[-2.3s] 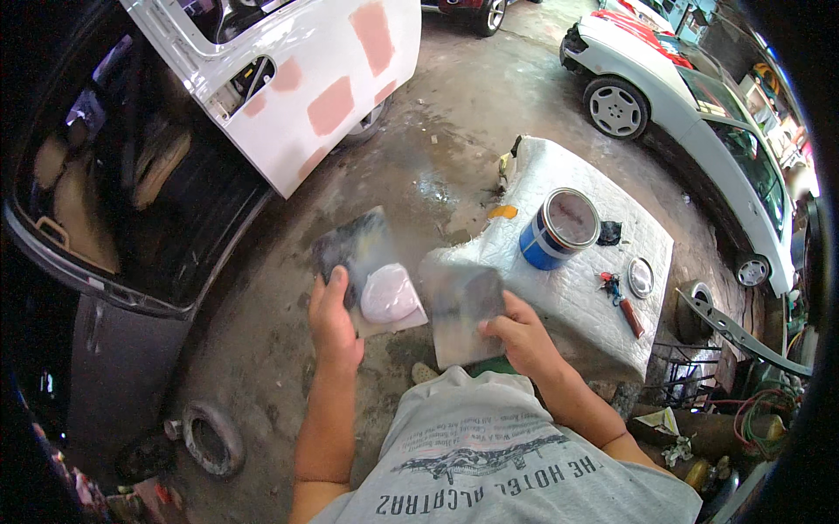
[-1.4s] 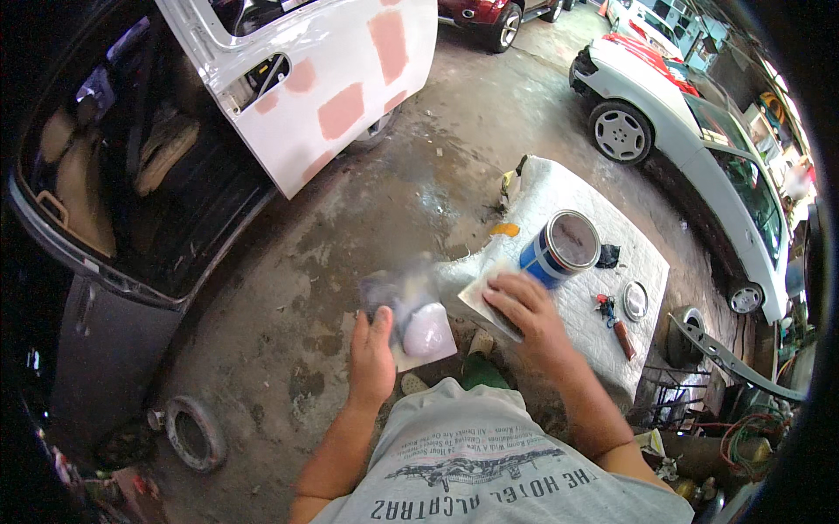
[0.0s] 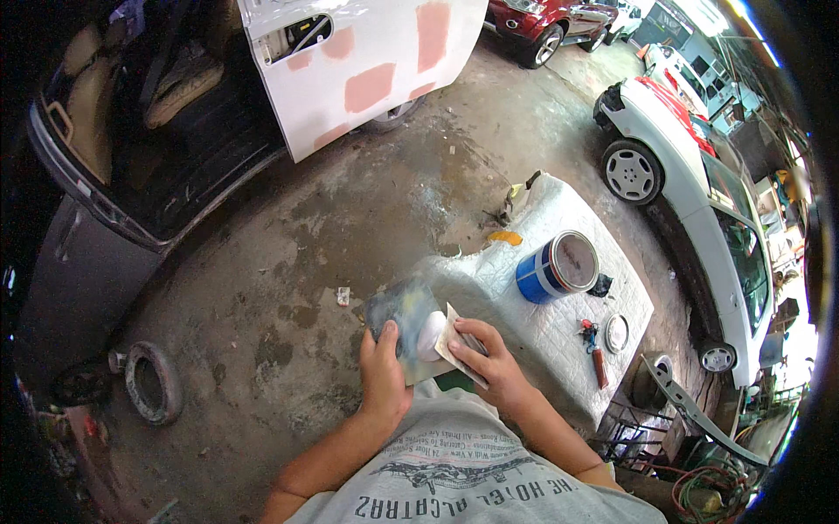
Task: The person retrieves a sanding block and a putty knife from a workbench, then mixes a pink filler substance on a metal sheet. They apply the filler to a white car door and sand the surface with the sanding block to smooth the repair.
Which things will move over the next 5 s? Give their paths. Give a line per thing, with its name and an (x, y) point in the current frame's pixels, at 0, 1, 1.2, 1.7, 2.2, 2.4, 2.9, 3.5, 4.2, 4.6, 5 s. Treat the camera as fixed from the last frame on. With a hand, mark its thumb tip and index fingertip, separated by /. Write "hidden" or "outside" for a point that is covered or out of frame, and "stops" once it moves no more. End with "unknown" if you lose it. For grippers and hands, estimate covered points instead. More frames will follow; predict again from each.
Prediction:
dark metal mixing sheet with pink filler: (408, 329) (456, 354) (521, 352) (549, 340) (548, 333) (564, 330) (564, 342) (567, 348) (590, 348) stops
pale rectangular putty spreader: (459, 346) (520, 300) (540, 293) (562, 290) (553, 285) (570, 280) (570, 291) (567, 292) (584, 298) stops
red hardener tube: (599, 368) (599, 368) (599, 368) (604, 377) (607, 382) (651, 314) (658, 319) (662, 335) (654, 360) (641, 339) (635, 341)
left hand: (390, 324)/(395, 314) (437, 332)/(445, 324) (512, 333)/(516, 328) (547, 329)/(538, 319) (544, 331)/(531, 316) (558, 324)/(550, 312) (560, 337)/(550, 320) (560, 342)/(551, 328) (584, 344)/(583, 338) stops
right hand: (457, 378)/(449, 349) (535, 307)/(521, 292) (549, 300)/(528, 292) (587, 356)/(589, 355) (597, 367)/(602, 364) (652, 331)/(646, 326) (647, 331)/(636, 327) (649, 338)/(640, 329) (635, 340)/(624, 349) (628, 348)/(620, 346) (624, 348)/(619, 348)

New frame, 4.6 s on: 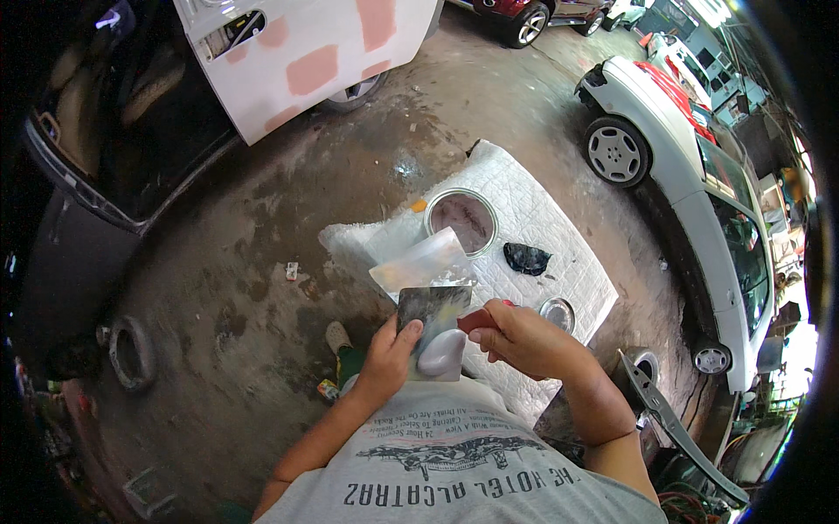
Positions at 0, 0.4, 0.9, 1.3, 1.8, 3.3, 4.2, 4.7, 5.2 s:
dark metal mixing sheet with pink filler: (433, 333) (430, 332) (429, 334) (426, 332) (424, 332) (404, 319) (413, 333) (369, 335) (232, 321)
pale rectangular putty spreader: (422, 266) (420, 267) (416, 266) (422, 264) (422, 268) (417, 256) (425, 267) (433, 249) (250, 282)
red hardener tube: (482, 321) (473, 323) (468, 325) (487, 333) (553, 337) (519, 376) (535, 377) (535, 377) hidden
left hand: (416, 321)/(428, 314) (412, 321)/(426, 317) (409, 322)/(424, 316) (406, 316)/(424, 309) (399, 321)/(406, 311) (386, 304)/(384, 288) (394, 319)/(398, 302) (337, 330)/(350, 315) (212, 316)/(227, 307)
right hand: (476, 333)/(476, 330) (470, 332)/(474, 332) (469, 332)/(483, 333) (484, 340)/(486, 336) (573, 318)/(561, 315) (523, 366)/(524, 368) (506, 326)/(481, 328) (464, 252)/(442, 241) (280, 312)/(240, 298)

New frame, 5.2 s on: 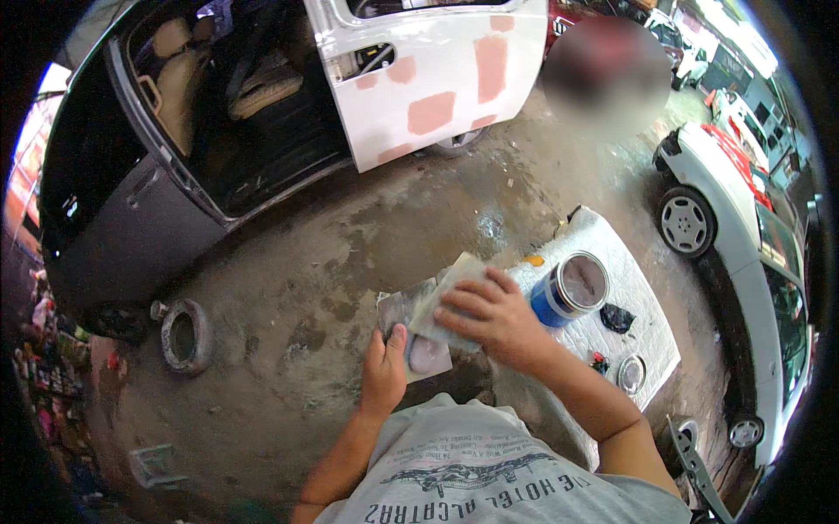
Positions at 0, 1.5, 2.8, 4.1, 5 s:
dark metal mixing sheet with pink filler: (413, 334) (290, 315) (291, 319) (295, 327) (284, 304)
pale rectangular putty spreader: (452, 301) (326, 292) (345, 295) (351, 305) (322, 355)
left hand: (396, 327)/(404, 321) (269, 310)/(283, 305) (271, 314)/(279, 304) (272, 318)/(283, 308) (271, 311)/(277, 300)
right hand: (473, 332)/(443, 314) (336, 329)/(303, 316) (357, 328)/(327, 313) (363, 330)/(332, 309) (336, 384)/(307, 372)

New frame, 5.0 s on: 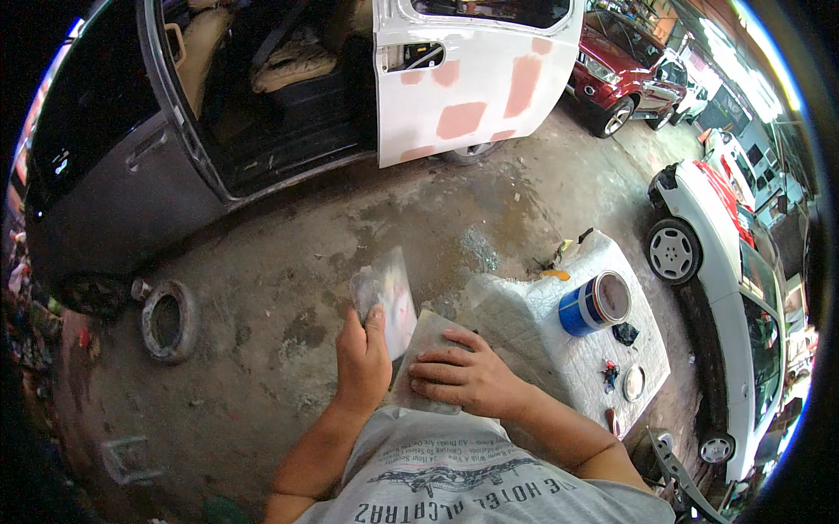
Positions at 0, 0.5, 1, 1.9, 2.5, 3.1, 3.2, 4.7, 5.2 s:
dark metal mixing sheet with pink filler: (387, 304) (397, 333) (382, 321) (383, 318) (367, 312) (368, 287) (350, 270) (367, 191) (376, 143)
pale rectangular putty spreader: (433, 362) (466, 315) (458, 322) (429, 334) (438, 317) (410, 351) (415, 343) (431, 182) (407, 156)
left hand: (376, 312)/(371, 299) (374, 323)/(379, 311) (370, 318)/(375, 307) (364, 313)/(368, 302) (356, 313)/(361, 304) (355, 294)/(351, 281) (338, 286)/(338, 274) (349, 178)/(355, 180) (362, 132)/(372, 136)
right hand: (447, 391)/(417, 381) (472, 343)/(450, 320) (470, 352)/(439, 336) (434, 361)/(414, 331) (452, 346)/(418, 331) (426, 379)/(398, 368) (428, 378)/(402, 361) (437, 196)/(441, 181) (396, 181)/(408, 136)

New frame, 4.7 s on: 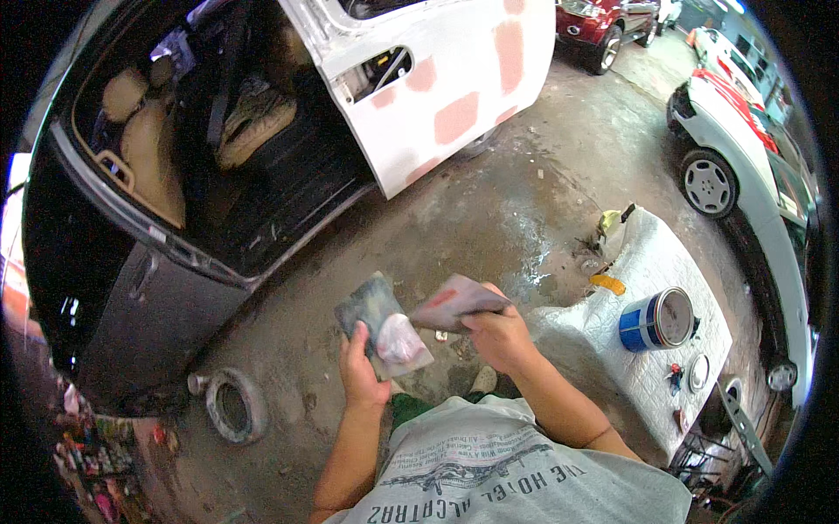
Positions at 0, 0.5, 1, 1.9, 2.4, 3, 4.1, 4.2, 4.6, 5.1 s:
dark metal mixing sheet with pink filler: (383, 327) (370, 279) (377, 305) (352, 287) (366, 317) (362, 297) (351, 303) (357, 311) (344, 286) (368, 323)
pale rectangular putty spreader: (458, 303) (417, 325) (460, 268) (400, 346) (433, 301) (394, 319) (393, 313) (412, 308) (388, 351) (442, 295)
left hand: (356, 324)/(364, 312) (346, 275)/(362, 262) (357, 297)/(369, 286) (340, 288)/(347, 279) (342, 312)/(349, 303) (353, 305)/(363, 297) (336, 305)/(346, 295) (346, 307)/(355, 294) (331, 297)/(334, 279) (342, 312)/(352, 302)
right hand: (469, 322)/(469, 297) (415, 348)/(409, 311) (470, 305)/(436, 275) (407, 379)/(377, 361) (438, 333)/(405, 312) (409, 354)/(378, 338) (418, 345)/(383, 330) (422, 344)/(390, 325) (406, 380)/(380, 367) (444, 326)/(415, 305)

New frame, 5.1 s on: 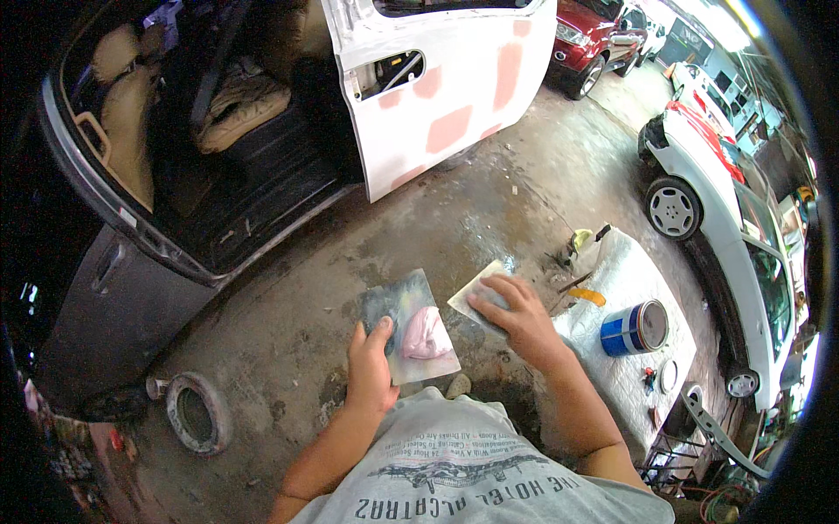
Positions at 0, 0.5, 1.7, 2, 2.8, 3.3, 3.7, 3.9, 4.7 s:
dark metal mixing sheet with pink filler: (409, 327) (409, 323) (393, 312) (413, 323) (407, 319) (390, 305) (399, 297) (388, 281) (399, 312)
pale rectangular putty spreader: (486, 299) (477, 309) (474, 310) (477, 296) (465, 323) (451, 323) (434, 352) (454, 351) (453, 323)
left hand: (383, 316)/(388, 305) (397, 313)/(400, 299) (372, 306)/(376, 295) (396, 311)/(400, 301) (385, 314)/(388, 301) (383, 312)/(387, 303) (390, 306)/(391, 294) (378, 299)/(377, 287) (383, 311)/(388, 301)
right hand: (485, 328)/(462, 309) (486, 348)/(456, 331) (486, 341)/(455, 325) (491, 335)/(460, 318) (472, 348)/(451, 325) (477, 356)/(445, 341) (454, 383)/(423, 374) (467, 385)/(442, 373) (483, 355)/(452, 337)

